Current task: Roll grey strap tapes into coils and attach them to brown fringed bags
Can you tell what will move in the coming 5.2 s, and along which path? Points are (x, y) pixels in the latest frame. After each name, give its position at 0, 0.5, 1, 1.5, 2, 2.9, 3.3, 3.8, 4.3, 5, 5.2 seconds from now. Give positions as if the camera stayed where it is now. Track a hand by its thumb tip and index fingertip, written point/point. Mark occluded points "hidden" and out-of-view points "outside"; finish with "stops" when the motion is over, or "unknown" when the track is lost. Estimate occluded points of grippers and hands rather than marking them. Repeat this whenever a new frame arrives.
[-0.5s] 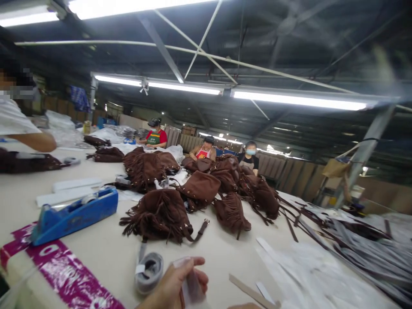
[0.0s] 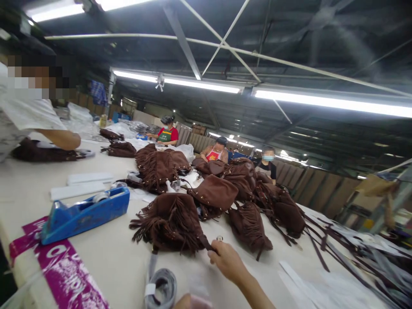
brown fringed bag with strap: (171, 223) (173, 221) (176, 222) (178, 223) (178, 225) (178, 227) (180, 228) stops
right hand: (210, 254)/(210, 258) (209, 259)/(212, 261) outside outside outside outside outside outside outside outside outside

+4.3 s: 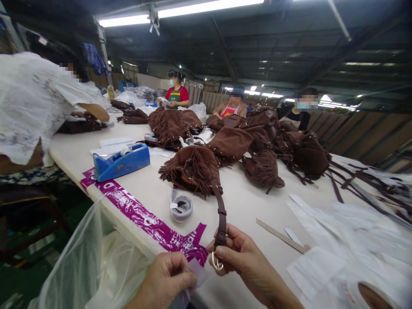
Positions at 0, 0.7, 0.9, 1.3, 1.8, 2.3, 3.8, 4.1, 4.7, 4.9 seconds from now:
translucent plastic sleeve: (193, 282) (194, 279) (194, 279) (197, 277) (203, 269) hidden (213, 262) (217, 248) (214, 234) (214, 230)
left hand: (196, 278)/(189, 283) (201, 272)/(190, 279) (202, 271)/(193, 278) (205, 266)/(198, 277) (206, 256)/(211, 265) unknown
right hand: (215, 248)/(212, 238) (203, 249)/(205, 236) (202, 247)/(204, 235) (199, 246)/(200, 231) (205, 239)/(201, 240) (210, 235)/(214, 240) (220, 243)/(224, 250) (220, 224)/(224, 232) (216, 217)/(221, 226) (218, 211)/(223, 221)

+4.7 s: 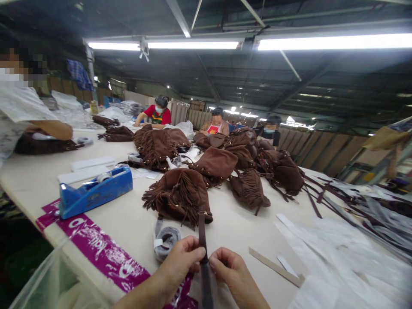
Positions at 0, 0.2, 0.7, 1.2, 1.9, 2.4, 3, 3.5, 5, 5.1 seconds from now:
brown fringed bag with strap: (180, 196) (180, 196) (180, 196) (180, 196) (180, 196) (180, 196) (180, 190) (179, 191) (193, 195) (195, 198)
translucent plastic sleeve: (207, 282) (207, 275) (208, 249) (212, 243) (208, 234) (207, 230) (213, 252) (217, 252) (219, 211) (220, 217)
left hand: (209, 253)/(206, 251) (211, 246)/(205, 248) (210, 247)/(208, 239) (216, 254)/(212, 252) (211, 231)/(211, 237) (209, 228)/(209, 234) (212, 227)/(215, 225) (208, 216)/(215, 217) (216, 206)/(223, 216) (216, 210)/(221, 216)
right hand: (208, 257)/(214, 267) (210, 249)/(215, 260) (210, 221)/(212, 228) (206, 208)/(208, 213) (207, 209)/(207, 213) (206, 203)/(204, 207) (222, 212)/(218, 226) (221, 260)/(218, 271) (220, 217)/(207, 211) (222, 223)/(208, 219)

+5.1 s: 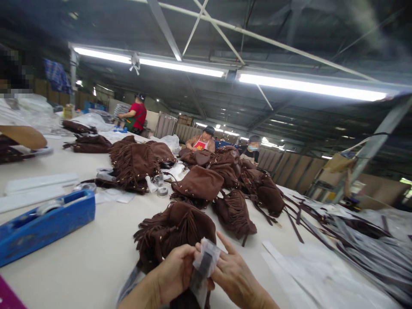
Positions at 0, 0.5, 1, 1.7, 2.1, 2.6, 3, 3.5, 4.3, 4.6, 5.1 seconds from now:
brown fringed bag with strap: (175, 238) (177, 246) (175, 241) (179, 242) (177, 242) (177, 242) (178, 242) (176, 243) (179, 248) (184, 251) (189, 254)
translucent plastic sleeve: (205, 264) (205, 267) (206, 257) (219, 280) (217, 279) (218, 280) (218, 280) (218, 283) outside outside (254, 294)
left hand: (201, 254)/(207, 264) (208, 260)/(212, 262) (211, 254)/(206, 263) (219, 269)/(215, 282) (217, 269)/(212, 281) (217, 269)/(214, 283) (216, 271)/(212, 283) (215, 272)/(212, 286) outside/(239, 304) outside (257, 306)/outside
right hand: (208, 272)/(191, 268) (216, 273)/(205, 285) (282, 289)/(275, 293) outside outside outside/(251, 308) outside (266, 286)/(262, 274) outside outside outside/(256, 303)

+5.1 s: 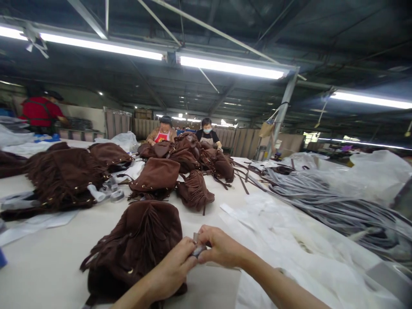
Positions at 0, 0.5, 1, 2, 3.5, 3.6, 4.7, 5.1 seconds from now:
translucent plastic sleeve: (199, 251) (180, 241) (181, 245) (185, 248) (181, 248) (181, 247) (181, 255) (182, 256)
tan paper strip: (197, 238) (212, 276) (203, 272) (204, 291) (196, 265) (196, 265) (188, 265) (175, 245)
left hand: (200, 259)/(201, 262) (184, 235)/(185, 240) (185, 239)/(186, 244) (189, 249)/(190, 254) (187, 247)/(187, 251) (186, 246)/(187, 250) (183, 256)/(187, 256) (185, 257)/(189, 259)
right hand: (200, 263)/(200, 258) (202, 258)/(203, 258) (194, 251)/(205, 250) (188, 253)/(192, 249) (199, 248)/(200, 234) (202, 251)/(202, 239) (198, 259)/(191, 269) (187, 253)/(189, 260)

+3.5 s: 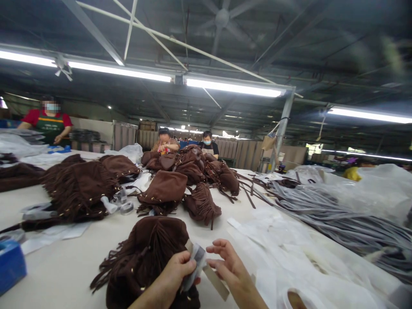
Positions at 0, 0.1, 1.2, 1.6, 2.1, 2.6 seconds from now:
tan paper strip: (214, 278) (214, 278) (212, 278) (197, 257) (197, 258) (193, 258)
left hand: (202, 260)/(200, 265) (202, 260)/(200, 265) (199, 270)/(202, 270) (200, 271)/(204, 274) (200, 267)/(199, 275) (197, 263)/(195, 269)
right hand: (212, 262)/(212, 248) (216, 265)/(215, 253) (213, 273)/(207, 284) (202, 267)/(204, 275) (201, 262)/(202, 265) (196, 252)/(194, 263)

